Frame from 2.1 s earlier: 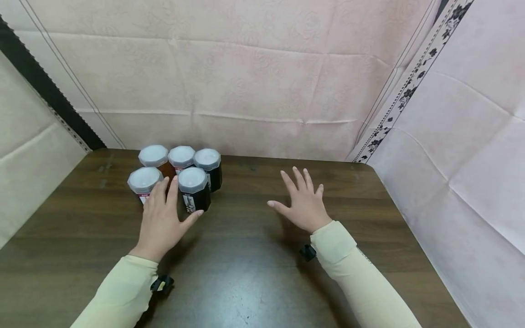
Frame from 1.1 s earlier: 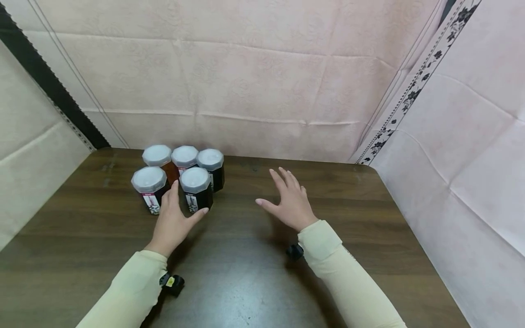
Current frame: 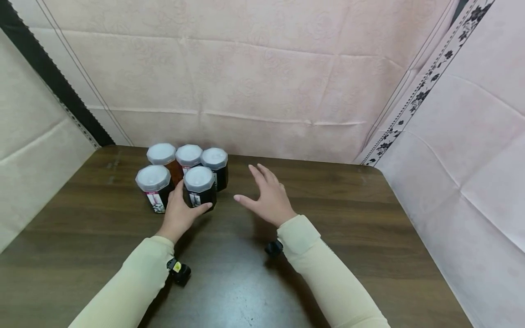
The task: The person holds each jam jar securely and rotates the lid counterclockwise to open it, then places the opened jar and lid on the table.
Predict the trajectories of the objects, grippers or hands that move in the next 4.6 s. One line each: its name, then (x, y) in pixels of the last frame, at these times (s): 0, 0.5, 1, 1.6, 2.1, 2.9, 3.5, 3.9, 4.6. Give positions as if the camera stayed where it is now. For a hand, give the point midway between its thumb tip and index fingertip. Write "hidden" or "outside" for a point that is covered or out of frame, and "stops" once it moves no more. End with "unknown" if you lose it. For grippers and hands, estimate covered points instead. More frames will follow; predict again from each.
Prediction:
dark jam jar with white label: (201, 195) (201, 195) (202, 194) (201, 194) (204, 196) (210, 195) (220, 196) (224, 199) (229, 203)
translucent octagonal jar lid: (199, 178) (199, 178) (199, 178) (199, 178) (204, 179) (218, 181) (232, 185) (238, 188) (243, 192)
left hand: (194, 190) (195, 192) (196, 192) (196, 191) (200, 190) (209, 194) (219, 197) (224, 199) (231, 202)

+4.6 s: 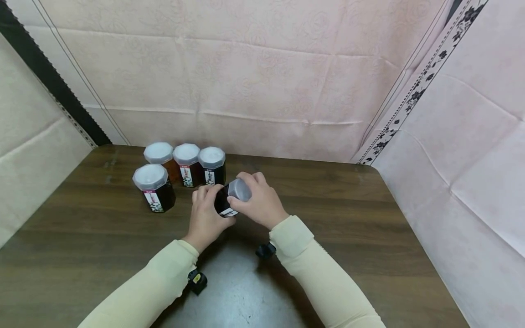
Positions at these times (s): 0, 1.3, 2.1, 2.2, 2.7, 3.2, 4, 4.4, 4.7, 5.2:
dark jam jar with white label: (226, 201) (230, 206) (232, 208) (232, 208) (234, 210) (235, 211) (237, 212) stops
translucent octagonal jar lid: (240, 190) (244, 197) (248, 201) (249, 202) (251, 205) (252, 207) (255, 209) (255, 209) (256, 210) (257, 213)
left hand: (228, 201) (233, 206) (235, 208) (235, 209) (236, 210) (237, 211) (239, 213) stops
right hand: (231, 187) (232, 197) (236, 202) (237, 203) (240, 206) (242, 208) (245, 211) (246, 212) (246, 212) (247, 216)

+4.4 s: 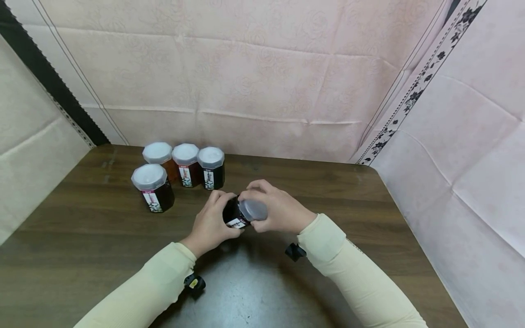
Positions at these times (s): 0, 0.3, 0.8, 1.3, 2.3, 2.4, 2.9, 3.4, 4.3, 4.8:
right hand: (245, 212) (245, 212) (246, 216) (247, 218) (250, 219) (250, 220) (248, 212) (250, 201) (244, 207) (244, 208)

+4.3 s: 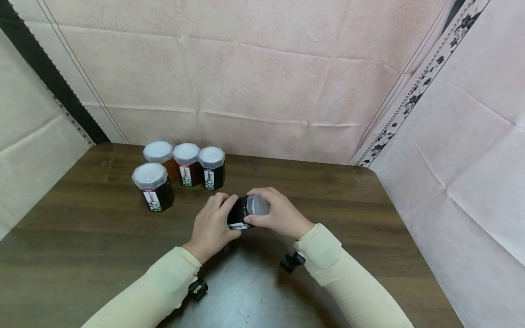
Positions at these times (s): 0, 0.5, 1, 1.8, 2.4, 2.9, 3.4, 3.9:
dark jam jar with white label: (240, 212) (240, 213) (241, 211) (240, 209) (240, 206) (241, 204) (239, 200) (241, 196)
translucent octagonal jar lid: (259, 206) (259, 207) (260, 202) (261, 203) (269, 200) (279, 198) (284, 197) (286, 193)
left hand: (238, 214) (238, 215) (238, 213) (236, 212) (236, 210) (236, 209) (235, 205) (236, 200)
right hand: (245, 207) (245, 208) (246, 203) (250, 204) (259, 200) (270, 193) (276, 192) (280, 187)

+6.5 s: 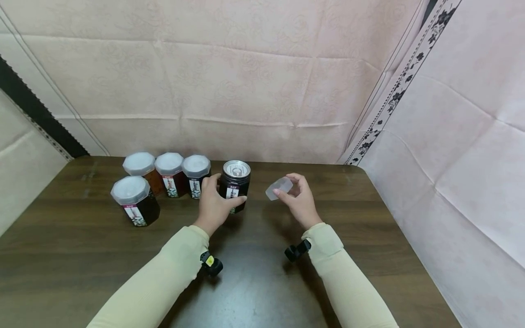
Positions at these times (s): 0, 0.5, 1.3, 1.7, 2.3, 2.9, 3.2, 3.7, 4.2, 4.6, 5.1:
dark jam jar with white label: (235, 185) (237, 181) (237, 175) (238, 172) (236, 168) (238, 162) (237, 162) (237, 161) stops
translucent octagonal jar lid: (279, 189) (278, 184) (277, 178) (275, 175) (274, 171) (273, 168) (274, 167) (274, 169) (273, 171) (270, 170) (265, 173)
left hand: (232, 186) (234, 182) (234, 176) (236, 173) (235, 169) (236, 164) (235, 164) stops
right hand: (278, 183) (279, 181) (278, 175) (276, 172) (277, 168) (276, 166) (276, 165) (276, 167) (275, 167) (272, 167) (266, 170)

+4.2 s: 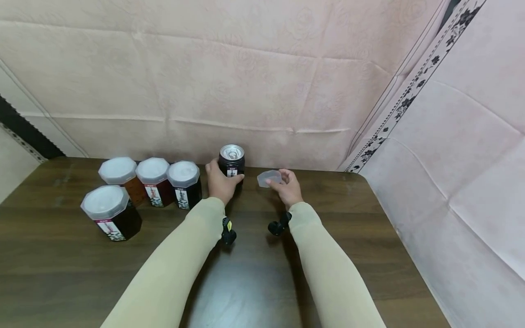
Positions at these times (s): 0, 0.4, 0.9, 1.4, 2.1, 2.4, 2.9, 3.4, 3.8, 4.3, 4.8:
translucent octagonal jar lid: (269, 179) (265, 177) (260, 180) (258, 180) (255, 181) (257, 181) stops
left hand: (230, 166) (229, 165) (228, 165) (228, 165) (228, 167) (228, 167) (227, 170) (225, 171) (226, 173) (227, 177) (227, 182)
right hand: (271, 175) (268, 174) (261, 176) (259, 176) (257, 178) (258, 178) (258, 179) (260, 180) (260, 182) (264, 180) (272, 180)

